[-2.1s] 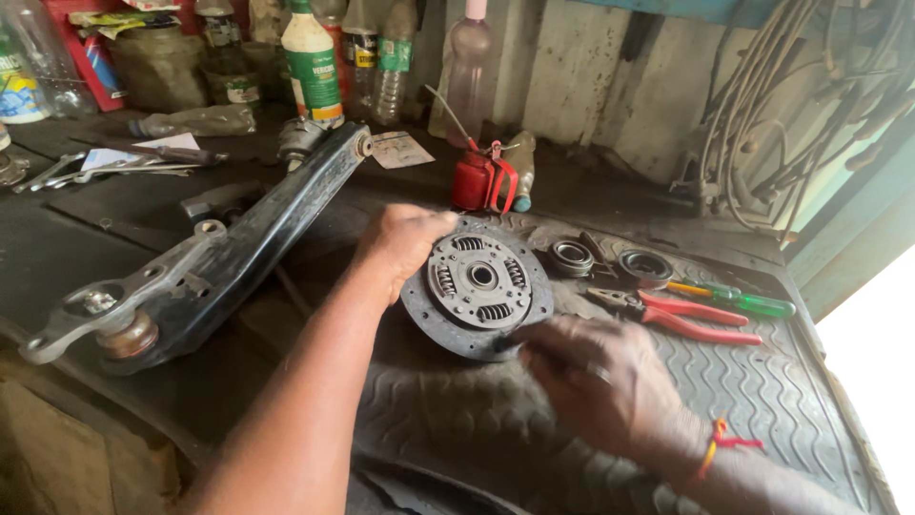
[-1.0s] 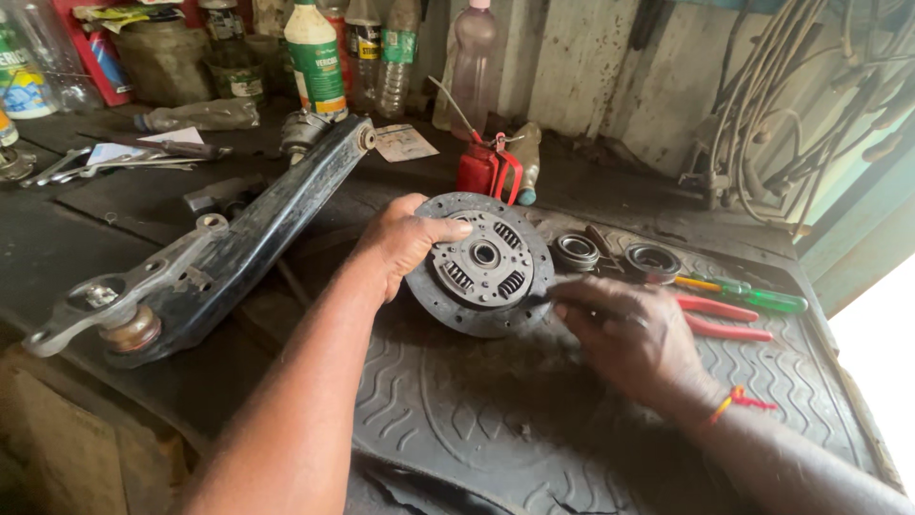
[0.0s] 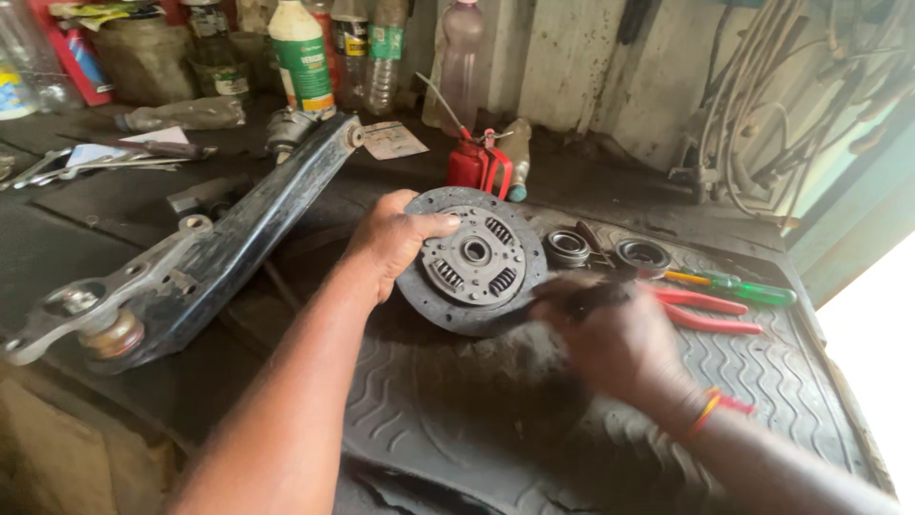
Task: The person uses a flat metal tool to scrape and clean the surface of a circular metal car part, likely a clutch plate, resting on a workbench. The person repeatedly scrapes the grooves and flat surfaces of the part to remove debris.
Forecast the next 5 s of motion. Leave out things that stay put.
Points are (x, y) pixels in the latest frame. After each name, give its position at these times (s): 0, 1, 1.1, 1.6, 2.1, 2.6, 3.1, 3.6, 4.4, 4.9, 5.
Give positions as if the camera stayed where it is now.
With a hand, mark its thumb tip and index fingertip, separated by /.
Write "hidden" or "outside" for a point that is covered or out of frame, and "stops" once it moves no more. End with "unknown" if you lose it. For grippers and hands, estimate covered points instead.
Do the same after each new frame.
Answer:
flat metal scraper blade: (565, 305) (570, 338) (578, 341) (588, 324) (564, 347) (569, 335) (621, 292) (601, 287) (552, 327) (571, 317) (583, 301)
left hand: (451, 221)/(449, 212) (461, 216)/(462, 202) (462, 216)/(461, 201) (463, 215)/(464, 200) (461, 215)/(461, 201) (461, 215)/(462, 199) (451, 223)/(449, 194) (451, 236)/(459, 221) stops
right hand: (535, 310)/(538, 305) (559, 323)/(541, 303) (547, 323)/(539, 299) (552, 326)/(542, 299) (530, 347)/(521, 320) (526, 334)/(522, 307) (571, 287)/(579, 263) (573, 293)/(575, 279) (546, 335)/(538, 316) (537, 315)/(527, 297) (556, 299)/(550, 284)

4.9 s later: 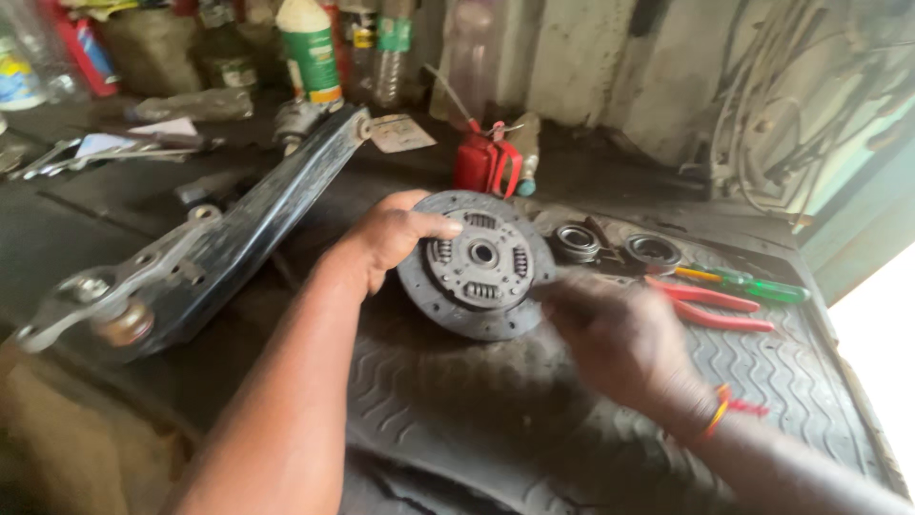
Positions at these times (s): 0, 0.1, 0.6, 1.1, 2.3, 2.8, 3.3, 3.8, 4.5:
round metal clutch plate: (479, 259) (479, 258) (480, 260) (479, 261) (482, 259) (492, 239) (475, 258) stops
flat metal scraper blade: (579, 310) (592, 294) (579, 307) (557, 357) (588, 298) (650, 261) (603, 283) (562, 330) (582, 299)
left hand: (454, 226)/(462, 214) (453, 225)/(461, 213) (455, 228)/(466, 217) (454, 229)/(465, 218) (455, 227)/(462, 219) (457, 209)/(455, 182) (440, 221)/(456, 210) (441, 223)/(460, 213) (447, 224)/(466, 215)
right hand: (545, 308)/(535, 290) (563, 293)/(558, 277) (555, 308)/(549, 294) (523, 362)/(515, 343) (548, 298)/(543, 288) (609, 264)/(609, 244) (568, 289)/(565, 271) (532, 339)/(525, 321) (559, 302)/(553, 287)

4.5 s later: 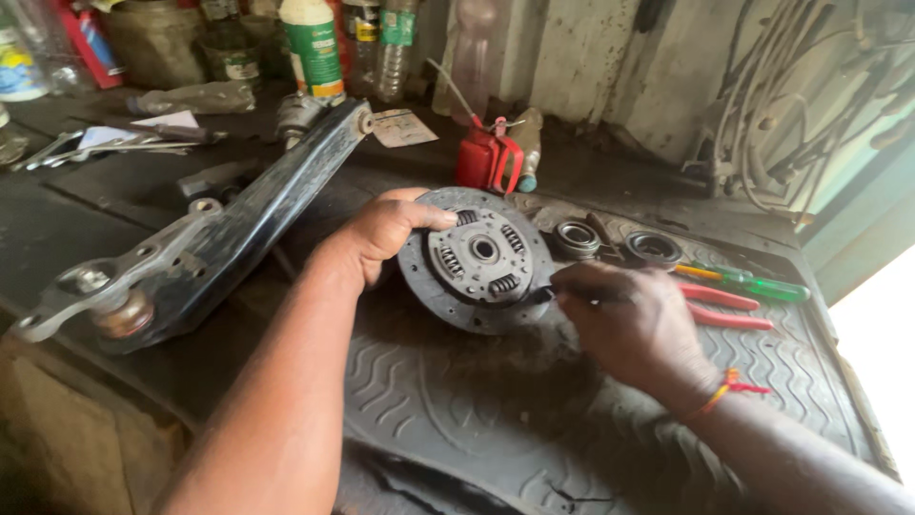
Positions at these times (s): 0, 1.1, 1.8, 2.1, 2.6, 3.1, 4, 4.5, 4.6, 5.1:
flat metal scraper blade: (582, 293) (592, 293) (612, 276) (610, 282) (609, 285) (597, 290) (582, 302) (590, 302) (585, 307) (583, 318)
right hand: (559, 296)/(553, 281) (552, 297)/(545, 282) (581, 275)/(583, 261) (573, 282)/(573, 264) (569, 289)/(568, 272) (565, 290)/(562, 275) (553, 302)/(551, 291) (544, 329)/(543, 320) (541, 330)/(543, 321) (552, 320)/(556, 309)

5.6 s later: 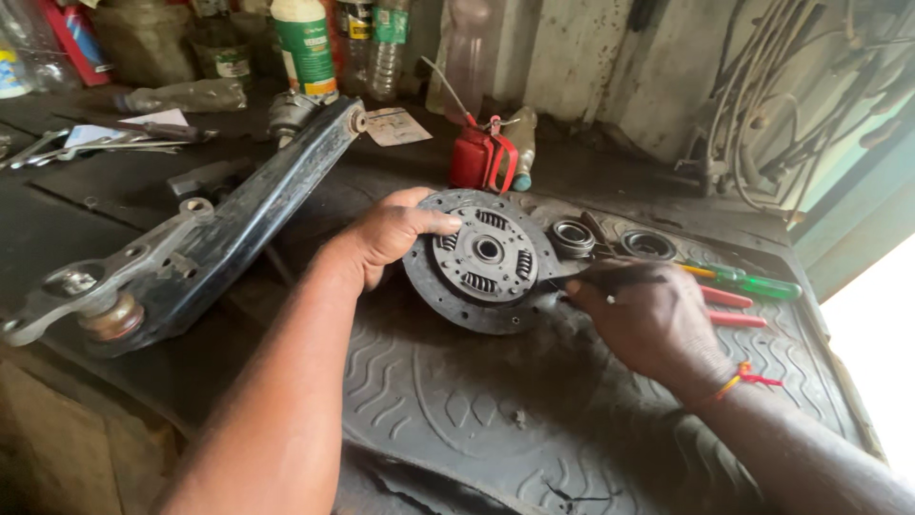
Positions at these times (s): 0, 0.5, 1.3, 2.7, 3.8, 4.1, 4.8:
round metal clutch plate: (483, 256) (483, 257) (481, 226) (476, 247) stops
flat metal scraper blade: (598, 278) (595, 306) (639, 265) (561, 320) (561, 334) (580, 307) (540, 342)
left hand: (453, 222)/(465, 211) (454, 223)/(464, 213) (436, 199)/(412, 168) (443, 204)/(454, 179) stops
right hand: (569, 284)/(577, 277) (564, 314)/(573, 315) (593, 270)/(605, 266) (531, 325)/(535, 310) (533, 327)/(525, 302) (547, 303)/(549, 287) (518, 350)/(518, 337)

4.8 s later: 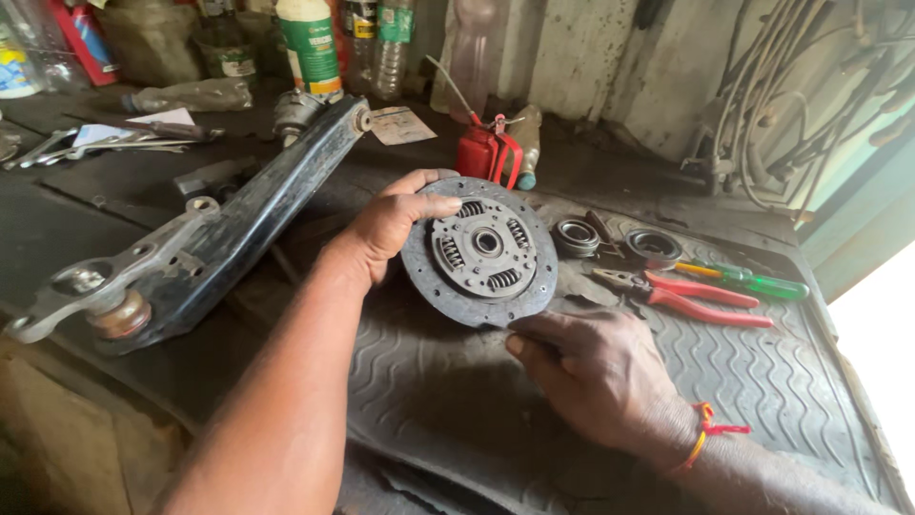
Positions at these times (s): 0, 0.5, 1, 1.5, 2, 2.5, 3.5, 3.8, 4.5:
flat metal scraper blade: (546, 345) (574, 317) (629, 283) (633, 283) (617, 281) (601, 294) (593, 296) (574, 318) (615, 292)
left hand: (451, 202)/(463, 181) (450, 205)/(463, 188) (451, 205)/(460, 191) (443, 197)/(465, 204) (448, 189)/(434, 183) (458, 208)/(466, 201) (453, 208)/(463, 198) (450, 210)/(458, 204) (454, 202)/(464, 193)
right hand: (523, 352)/(524, 339) (543, 321)/(543, 310) (578, 285)/(583, 275) (590, 286)/(598, 272) (583, 283)/(587, 274) (569, 295)/(571, 287) (561, 297)/(565, 286) (542, 316)/(547, 313) (563, 299)/(570, 294)

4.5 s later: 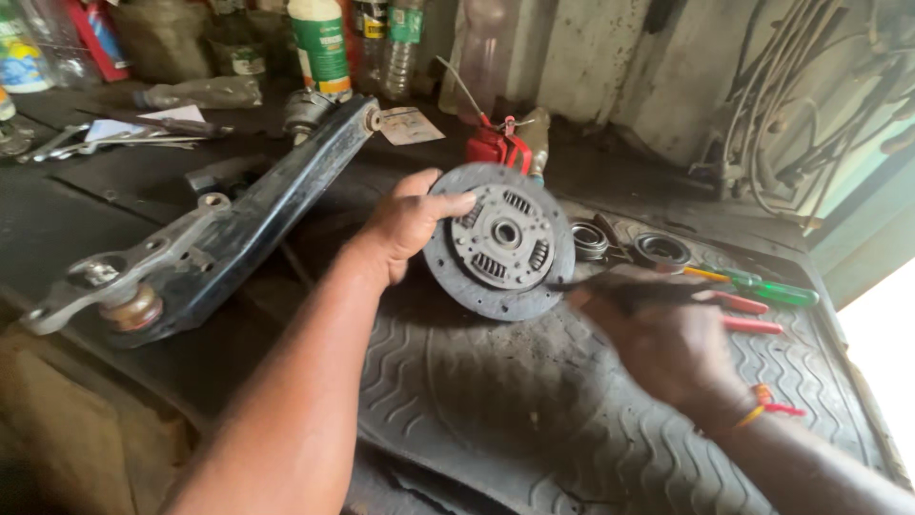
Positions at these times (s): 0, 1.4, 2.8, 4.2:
round metal clutch plate: (502, 237) (504, 232) (500, 257) (506, 254)
flat metal scraper blade: (629, 292) (574, 330) (629, 282) (696, 235)
left hand: (468, 200)/(478, 191) (465, 164)/(485, 155) (458, 192)/(493, 189) (459, 185)/(493, 180)
right hand: (576, 299)/(583, 294) (538, 330)/(547, 322) (591, 281)/(590, 263) (643, 246)/(619, 277)

